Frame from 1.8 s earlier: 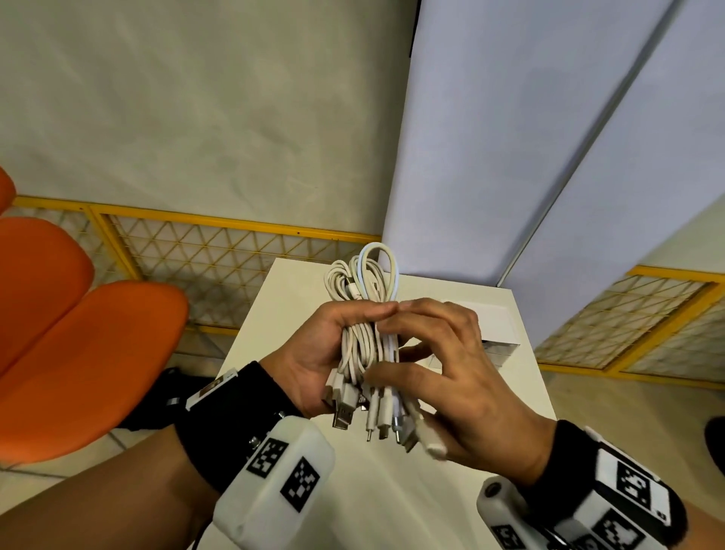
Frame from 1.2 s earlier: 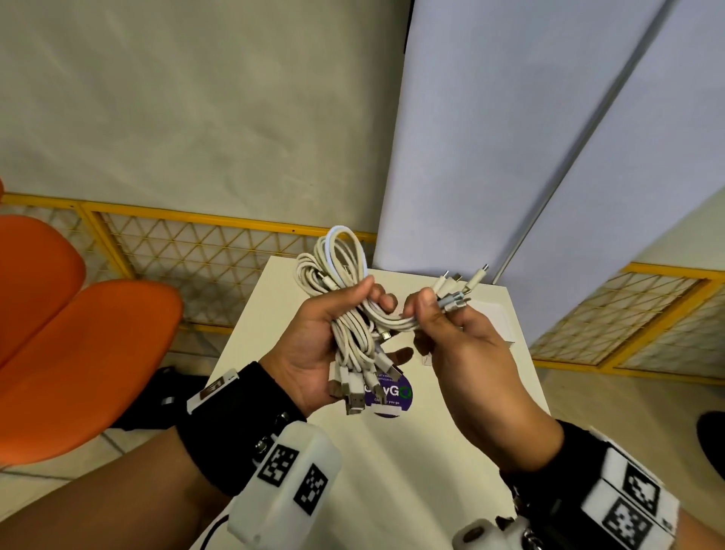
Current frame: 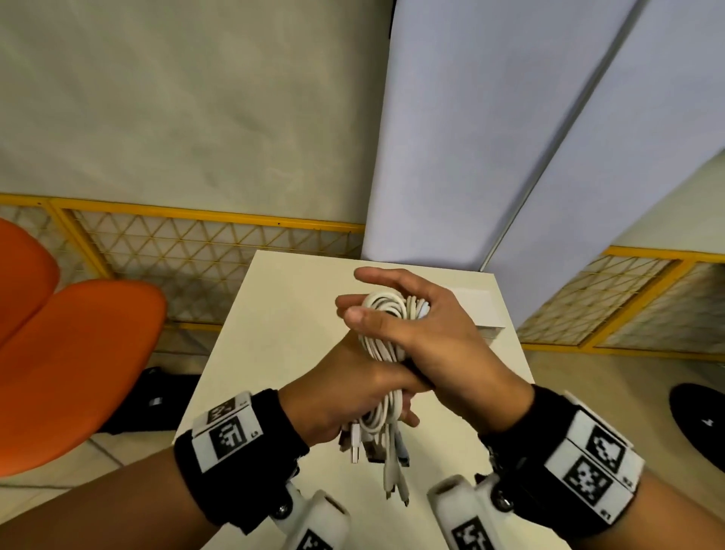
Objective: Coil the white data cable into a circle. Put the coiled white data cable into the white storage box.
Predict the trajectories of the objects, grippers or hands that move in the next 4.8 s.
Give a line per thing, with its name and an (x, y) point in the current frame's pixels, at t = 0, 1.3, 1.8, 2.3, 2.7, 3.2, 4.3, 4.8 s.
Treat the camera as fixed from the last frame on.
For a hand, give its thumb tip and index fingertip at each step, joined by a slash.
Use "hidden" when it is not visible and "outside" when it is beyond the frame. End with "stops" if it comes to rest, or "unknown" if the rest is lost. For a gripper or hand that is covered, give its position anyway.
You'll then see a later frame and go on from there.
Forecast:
bundle of white data cables: (383, 374) (404, 420) (393, 415) (383, 411) (402, 400) (431, 372) (457, 384) (461, 385)
clear plastic drawer of the white storage box: hidden (477, 331) (458, 344) (457, 356) stops
left hand: (423, 387)/(427, 366) (438, 456)/(424, 441) unknown
right hand: (347, 317)/(355, 275) (437, 346)/(413, 356) (462, 377)/(456, 344) (455, 380)/(455, 365) (454, 377)/(458, 372) (434, 426)/(429, 368) (464, 398)/(460, 384) (462, 391)/(457, 378)

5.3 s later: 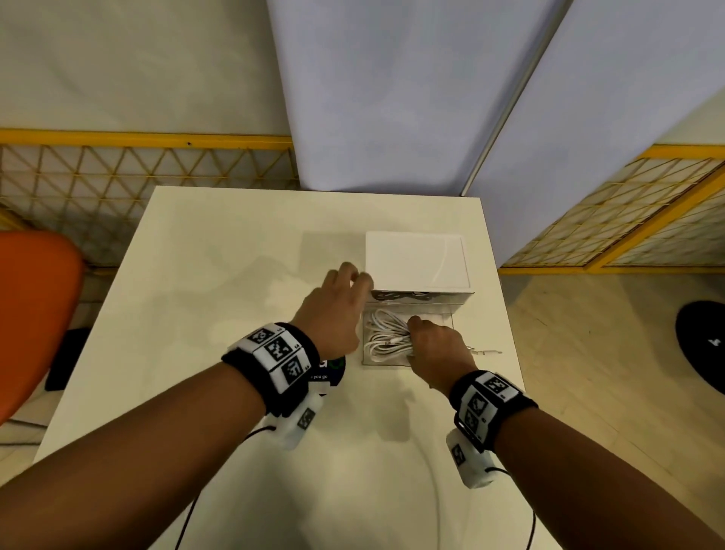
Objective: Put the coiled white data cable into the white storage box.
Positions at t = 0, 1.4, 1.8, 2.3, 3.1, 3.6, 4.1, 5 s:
bundle of white data cables: (397, 339) (392, 339) (397, 341) (402, 340) (419, 341) stops
left hand: (343, 329)/(366, 287) (375, 351)/(362, 319) (397, 366)/(386, 330) (394, 347)/(393, 321) (385, 344)/(384, 321) (383, 339)/(387, 315) (383, 339)/(390, 315) (383, 340)/(385, 319)
right hand: (415, 348)/(413, 331) (432, 355)/(422, 340) (428, 347)/(420, 336) (419, 337)/(405, 323) (464, 337)/(483, 324) (451, 337)/(452, 341) (454, 342)/(446, 330) (445, 329)/(457, 327)

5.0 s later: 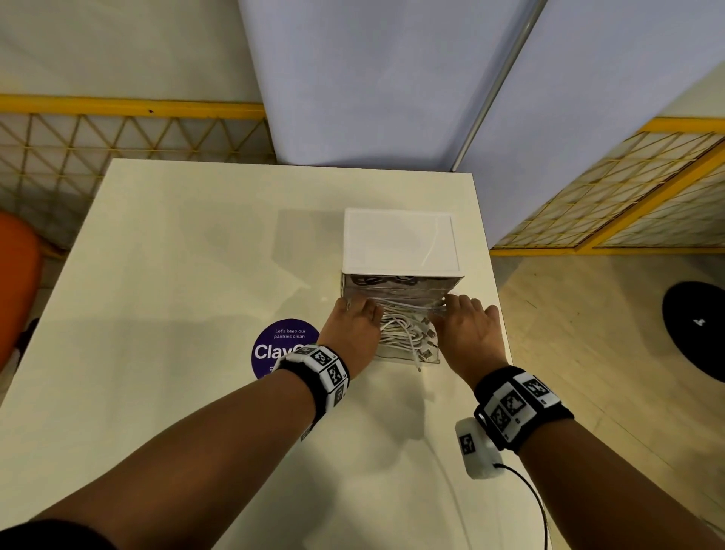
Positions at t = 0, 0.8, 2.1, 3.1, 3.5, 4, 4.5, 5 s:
bundle of white data cables: (404, 330) (396, 326) (404, 326) (403, 327) (401, 327) (404, 326) (403, 317) (389, 320)
left hand: (365, 328)/(369, 306) (365, 329)/(370, 304) (369, 329)/(372, 301) (369, 328)/(374, 298) (369, 329)/(374, 299) (369, 329)/(373, 299) (374, 331)/(375, 301) (359, 246)/(361, 212)
right hand: (432, 316)/(446, 313) (426, 322)/(425, 318) (414, 349)/(421, 357) (434, 319)/(440, 318) (430, 328)/(428, 331) (414, 366)/(421, 347) (397, 363)/(390, 329) (398, 361)/(387, 332)

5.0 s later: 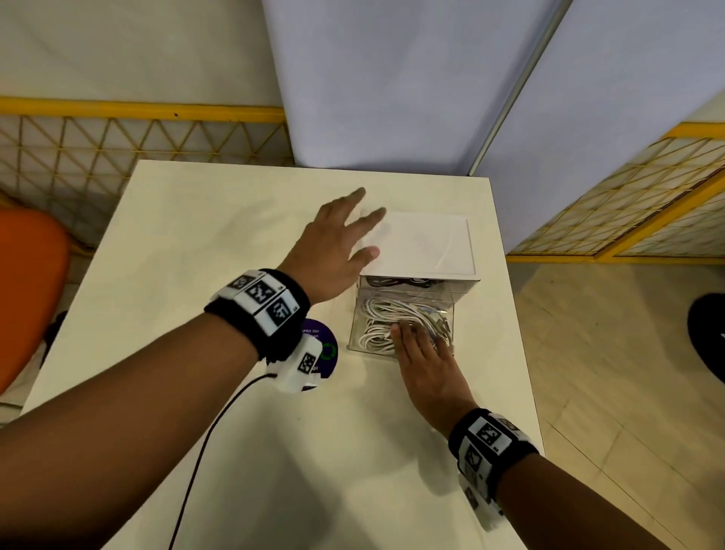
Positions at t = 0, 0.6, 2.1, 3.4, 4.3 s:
bundle of white data cables: (402, 322) (403, 323) (399, 315) (403, 312) (400, 299)
clear plastic drawer of the white storage box: (401, 328) (402, 329) (406, 317) (405, 314) (404, 308)
left hand: (375, 247)/(377, 214) (378, 278)/(386, 236) stops
right hand: (410, 364)/(400, 335) (413, 367)/(396, 332) (424, 338)/(414, 310) (389, 344)/(396, 318) (437, 340)/(426, 329)

